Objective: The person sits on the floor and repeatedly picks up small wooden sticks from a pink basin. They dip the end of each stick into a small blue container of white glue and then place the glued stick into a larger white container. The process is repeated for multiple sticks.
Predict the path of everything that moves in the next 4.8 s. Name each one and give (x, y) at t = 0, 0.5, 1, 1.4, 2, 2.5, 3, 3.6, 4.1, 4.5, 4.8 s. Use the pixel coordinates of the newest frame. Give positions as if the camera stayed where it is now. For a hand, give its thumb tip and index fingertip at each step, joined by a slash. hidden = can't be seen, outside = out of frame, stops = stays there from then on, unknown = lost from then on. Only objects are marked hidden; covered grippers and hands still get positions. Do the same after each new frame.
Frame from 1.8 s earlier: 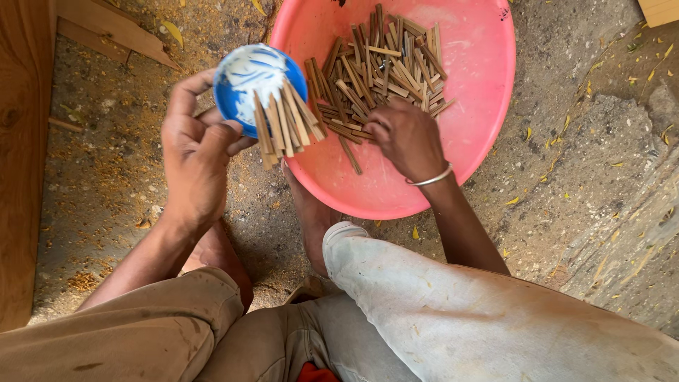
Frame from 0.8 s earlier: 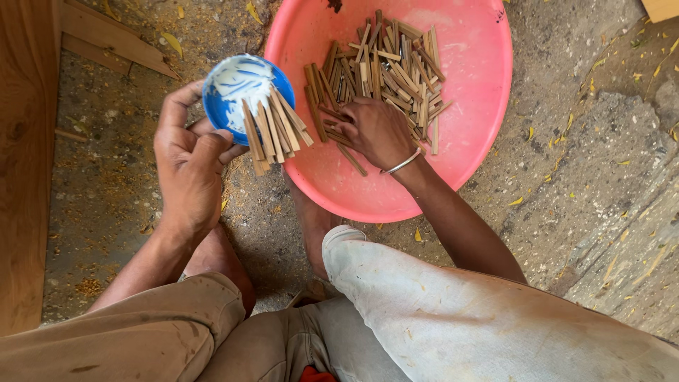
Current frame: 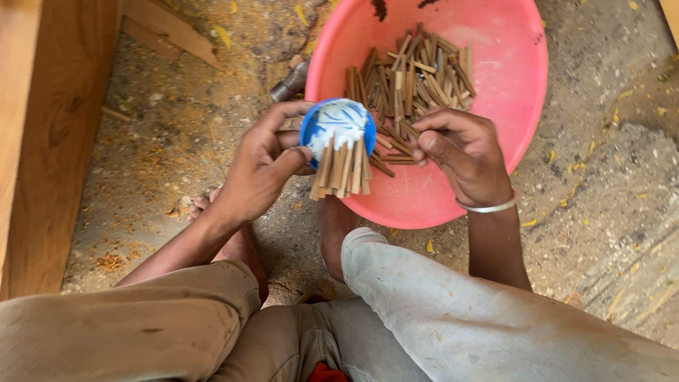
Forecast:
small blue glue lid: (337, 134) (341, 145) (340, 142) (338, 131) (327, 114) (297, 101) (294, 102) (305, 105) (339, 143) stops
bunch of glue-tipped wooden sticks: (341, 170) (343, 179) (343, 174) (343, 166) (337, 149) (316, 130) (310, 131) (323, 135) (341, 178) (341, 174) (342, 172)
small wooden stick: (412, 129) (345, 127) (362, 127) (391, 120) (364, 130) (342, 109) (336, 109) (346, 115) (370, 171) stops
small wooden stick: hidden hidden hidden hidden hidden hidden (364, 132) (370, 128) (364, 132) (362, 129) (362, 117)
left hand: (306, 152)/(316, 110) (312, 159)/(324, 123) (312, 156)/(322, 117) (308, 152)/(318, 107) (301, 139)/(295, 95) (274, 132)/(260, 85) (267, 133)/(258, 88) (278, 135)/(268, 85) (309, 163)/(321, 121) (309, 159)/(319, 118) (311, 158)/(321, 117)
right hand: (425, 137)/(416, 130) (375, 151)/(359, 142) (395, 158)/(381, 135) (415, 126)/(424, 117) (357, 181)/(367, 163) (377, 150)/(375, 148) (368, 144)/(378, 144) (393, 134)/(383, 133) (385, 137)/(375, 119) (384, 137)/(369, 128) (392, 133)/(376, 121)

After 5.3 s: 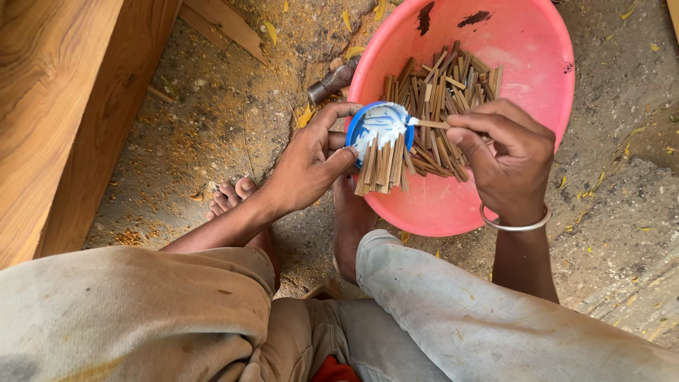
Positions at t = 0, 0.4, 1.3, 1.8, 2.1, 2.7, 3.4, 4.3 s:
small blue glue lid: (380, 135) (373, 118) (341, 94) (341, 98) (341, 96) (340, 97) (366, 116) (365, 115)
bunch of glue-tipped wooden sticks: (381, 166) (380, 148) (355, 121) (355, 126) (353, 124) (354, 125) (376, 147) (368, 145)
small wooden stick: (407, 160) (398, 147) (381, 122) (381, 128) (380, 127) (379, 128) (399, 152) (393, 155)
small wooden stick: (430, 124) (408, 134) (380, 102) (379, 108) (379, 107) (378, 107) (401, 136) (398, 138)
small wooden stick: hidden hidden hidden hidden hidden hidden (452, 127) outside
left hand: (351, 152)/(362, 111) (349, 145)/(350, 95) (318, 124)/(310, 75) (320, 127)/(313, 80) (317, 127)/(311, 78) (316, 126)/(311, 77) (335, 137)/(339, 91) (337, 131)/(345, 91)
right hand: (453, 131)/(458, 120) (392, 156)/(405, 152) (400, 162)/(399, 156) (436, 175)/(446, 172) (412, 136)/(417, 136) (401, 141)/(413, 143) (462, 140)/(455, 126) outside

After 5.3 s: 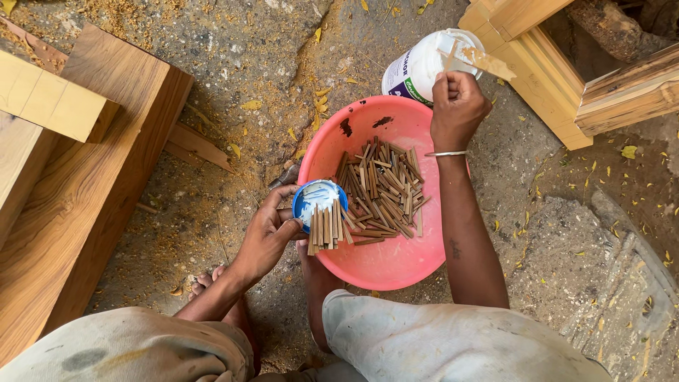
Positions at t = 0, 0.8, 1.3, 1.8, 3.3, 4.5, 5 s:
small blue glue lid: (319, 206) (320, 205) (322, 206) (321, 207) (291, 186) stops
bunch of glue-tipped wooden sticks: (326, 227) (326, 226) (328, 226) (326, 228) (305, 203) stops
small wooden stick: (346, 231) (347, 231) (348, 231) (348, 233) (327, 200) stops
small wooden stick: (347, 219) (349, 218) (349, 219) (349, 220) (323, 186) stops
small wooden stick: (447, 62) (436, 68) (455, 61) (431, 58) (314, 192) (318, 193) (319, 193)
left hand: (298, 219)/(301, 188) (298, 218)/(301, 188) (299, 219)/(302, 189) (299, 220)/(303, 188) (276, 210)/(264, 180) stops
right hand: (443, 74)/(442, 80) (448, 75)/(440, 77) (456, 71)/(452, 74) (442, 69)/(435, 73) (343, 199)/(352, 197) (364, 200)/(362, 193) (355, 198)/(361, 192)

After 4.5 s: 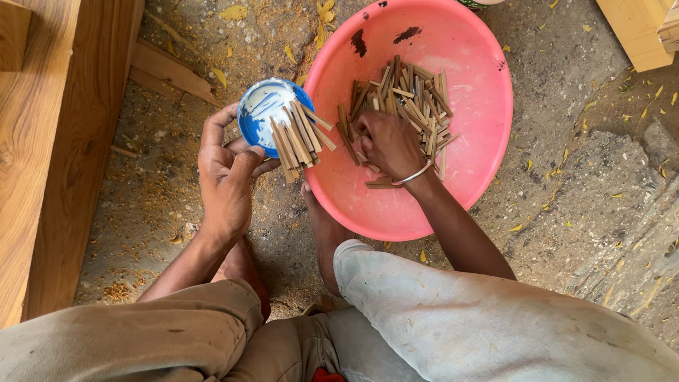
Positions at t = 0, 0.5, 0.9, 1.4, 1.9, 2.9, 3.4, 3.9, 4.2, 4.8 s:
small wooden stick: hidden hidden (344, 127) (441, 101) outside outside outside outside outside (414, 34)
right hand: (366, 136)/(363, 128) (354, 134)/(361, 127) (362, 132)/(363, 135) (450, 109)/(441, 94) outside outside outside outside outside (439, 34)/(426, 42)

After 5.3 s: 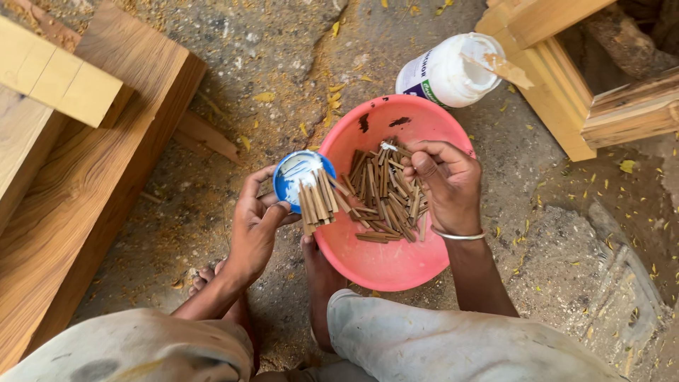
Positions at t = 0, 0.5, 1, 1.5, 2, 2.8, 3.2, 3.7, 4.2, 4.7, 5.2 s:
small blue glue lid: (303, 181) (312, 183) (316, 187) (326, 196) (326, 194) (322, 187) (321, 189) (301, 183) (314, 193) stops
bunch of glue-tipped wooden sticks: (317, 201) (324, 202) (328, 206) (332, 219) (332, 216) (332, 209) (332, 210) (314, 204) (323, 213) stops
small wooden stick: (341, 201) hidden hidden hidden hidden hidden (356, 214) (338, 206) (345, 219) stops
small wooden stick: (338, 186) hidden hidden hidden hidden hidden (357, 198) (337, 189) (348, 205) stops
small wooden stick: (398, 150) (346, 184) (350, 175) (330, 177) (337, 179) (350, 185) (344, 198) (324, 189) (336, 202) stops
left hand: (286, 202)/(279, 168) (293, 204)/(287, 170) (298, 206)/(293, 171) (305, 215)/(307, 179) (305, 211)/(307, 176) (301, 208)/(299, 174) (298, 213)/(295, 180) (279, 209)/(276, 174) (293, 212)/(292, 178) stops
right hand: (418, 156)/(414, 148) (360, 198)/(365, 189) (362, 196)/(363, 189) (354, 193)/(342, 177) (359, 197)/(347, 176) (367, 193)/(368, 191) (427, 186)/(431, 182) (410, 235)/(414, 233) (422, 225)/(424, 224) (423, 232)/(428, 221) (428, 220)/(431, 215)

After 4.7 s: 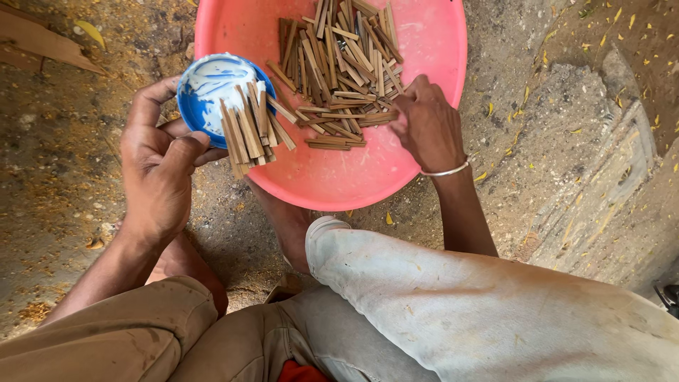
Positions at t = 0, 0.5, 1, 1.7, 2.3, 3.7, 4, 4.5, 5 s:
small blue glue lid: (226, 100) (228, 101) (230, 101) (231, 103) (234, 102) (230, 102) (199, 83) stops
bunch of glue-tipped wooden sticks: (247, 128) (248, 130) (250, 130) (251, 131) (253, 130) (249, 130) (226, 111) stops
small wooden stick: (282, 133) (282, 132) (283, 134) (284, 135) (286, 134) (284, 135) (265, 112) stops
small wooden stick: (281, 110) (282, 110) (284, 112) (285, 113) (286, 113) (284, 112) (260, 87) stops
small wooden stick: (262, 107) (265, 109) (266, 111) (267, 111) (269, 112) (265, 110) (239, 86) stops
small wooden stick: hidden hidden hidden (342, 113) (369, 106) (323, 76) stops
left hand: (199, 134)/(183, 81) (200, 134)/(186, 83) (202, 130)/(189, 80) (204, 134)/(190, 84) (205, 133)/(192, 83) (203, 134)/(189, 84) (175, 124)/(155, 70) stops
right hand: (392, 128)/(398, 113) (398, 111)/(401, 104) (364, 127)/(374, 109) (368, 109)/(365, 100) (393, 108)/(399, 97) (362, 167)/(369, 164) (362, 123)/(367, 122) (320, 126)/(322, 120) (353, 127)/(330, 93)

